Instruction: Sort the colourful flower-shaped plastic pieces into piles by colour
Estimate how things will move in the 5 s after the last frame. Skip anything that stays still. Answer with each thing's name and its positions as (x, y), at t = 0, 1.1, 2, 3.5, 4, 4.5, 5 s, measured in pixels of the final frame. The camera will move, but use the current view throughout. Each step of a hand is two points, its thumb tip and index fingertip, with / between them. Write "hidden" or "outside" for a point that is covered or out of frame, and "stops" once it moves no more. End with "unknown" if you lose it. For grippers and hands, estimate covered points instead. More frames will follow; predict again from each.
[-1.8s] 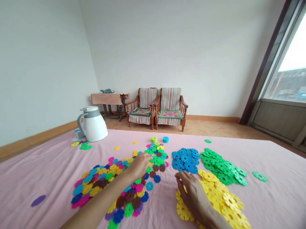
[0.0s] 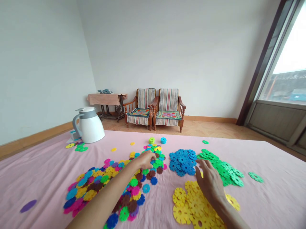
green flower-shaped plastic piece: hidden hidden (139, 156) (217, 168) hidden hidden hidden
right hand: (198, 167)/(196, 161) (195, 169)/(192, 164) (193, 171)/(189, 167) (213, 163)/(213, 159) (199, 167)/(197, 164) (197, 168)/(194, 166) (195, 169)/(192, 167)

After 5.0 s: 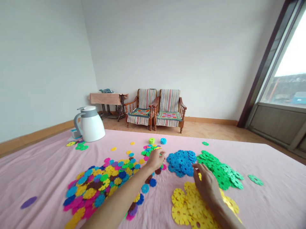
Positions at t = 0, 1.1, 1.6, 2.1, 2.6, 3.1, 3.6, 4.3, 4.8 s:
green flower-shaped plastic piece: hidden hidden hidden (172, 181) (188, 164) stops
yellow flower-shaped plastic piece: hidden (144, 167) (144, 167) (144, 167) (144, 167) (136, 163) (135, 164) (163, 174) (174, 177)
left hand: (165, 155)/(167, 156) (140, 160)/(144, 159) (147, 157)/(145, 162) (170, 186)/(171, 180) (163, 183)/(167, 186) (136, 164)/(141, 164) (135, 167)/(137, 164) (164, 171)/(164, 169) (167, 178)/(168, 178)
right hand: (195, 170)/(192, 168) (194, 171)/(190, 170) (192, 170)/(189, 169) (173, 181)/(173, 180) (194, 167)/(192, 163) (192, 169)/(190, 168) (190, 170)/(188, 169) (172, 180)/(170, 178) (176, 176)/(179, 182)

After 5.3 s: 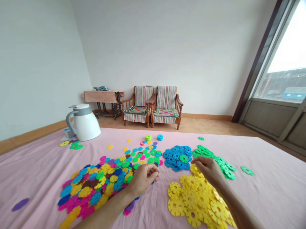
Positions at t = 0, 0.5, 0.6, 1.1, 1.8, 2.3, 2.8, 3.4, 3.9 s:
green flower-shaped plastic piece: (184, 158) (184, 158) (184, 159) (195, 154) hidden hidden hidden hidden hidden
left hand: (158, 173)/(160, 174) (158, 174)/(159, 176) (157, 174)/(159, 177) (157, 174)/(159, 176) (152, 148)/(156, 146) (151, 153)/(152, 148) (155, 148)/(152, 148) (159, 162)/(160, 156) (116, 194)/(123, 167)
right hand: (195, 162)/(192, 165) (189, 163)/(185, 156) (187, 162)/(183, 153) (195, 156)/(194, 154) (171, 176)/(169, 182) stops

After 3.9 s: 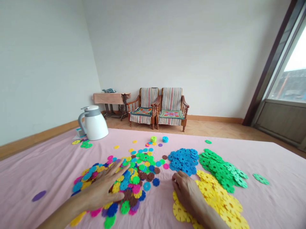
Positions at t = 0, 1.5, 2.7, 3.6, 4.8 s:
blue flower-shaped plastic piece: hidden hidden (131, 152) (167, 156) hidden
left hand: (122, 193)/(130, 167) (118, 166)/(115, 154) (129, 154)/(132, 154) (166, 153)/(165, 153) (152, 160)/(151, 161)

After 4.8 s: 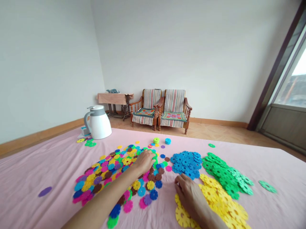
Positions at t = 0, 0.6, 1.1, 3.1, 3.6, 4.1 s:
green flower-shaped plastic piece: hidden (153, 150) (169, 174) hidden hidden hidden
yellow flower-shaped plastic piece: hidden hidden hidden hidden (145, 161) (184, 196)
left hand: (155, 161)/(154, 162) (154, 154)/(153, 155) (166, 167)/(165, 174) unknown
right hand: (178, 183)/(177, 188) (179, 183)/(176, 187) (177, 179)/(174, 178) (208, 168)/(207, 167) stops

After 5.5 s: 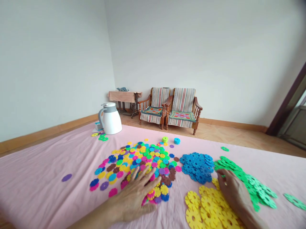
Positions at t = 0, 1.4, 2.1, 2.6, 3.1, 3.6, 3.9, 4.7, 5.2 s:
left hand: (155, 209)/(160, 177) (157, 165)/(160, 161) (174, 177)/(172, 174) (172, 175)/(175, 168) (138, 154)/(139, 150) (140, 163)/(143, 159) (147, 146)/(151, 144) (160, 145)/(164, 143) (166, 146)/(172, 146)
right hand: (218, 174)/(215, 173) (217, 174)/(214, 174) (216, 174)/(213, 175) (215, 174)/(213, 177) (214, 174)/(213, 177) (213, 174)/(212, 178) stops

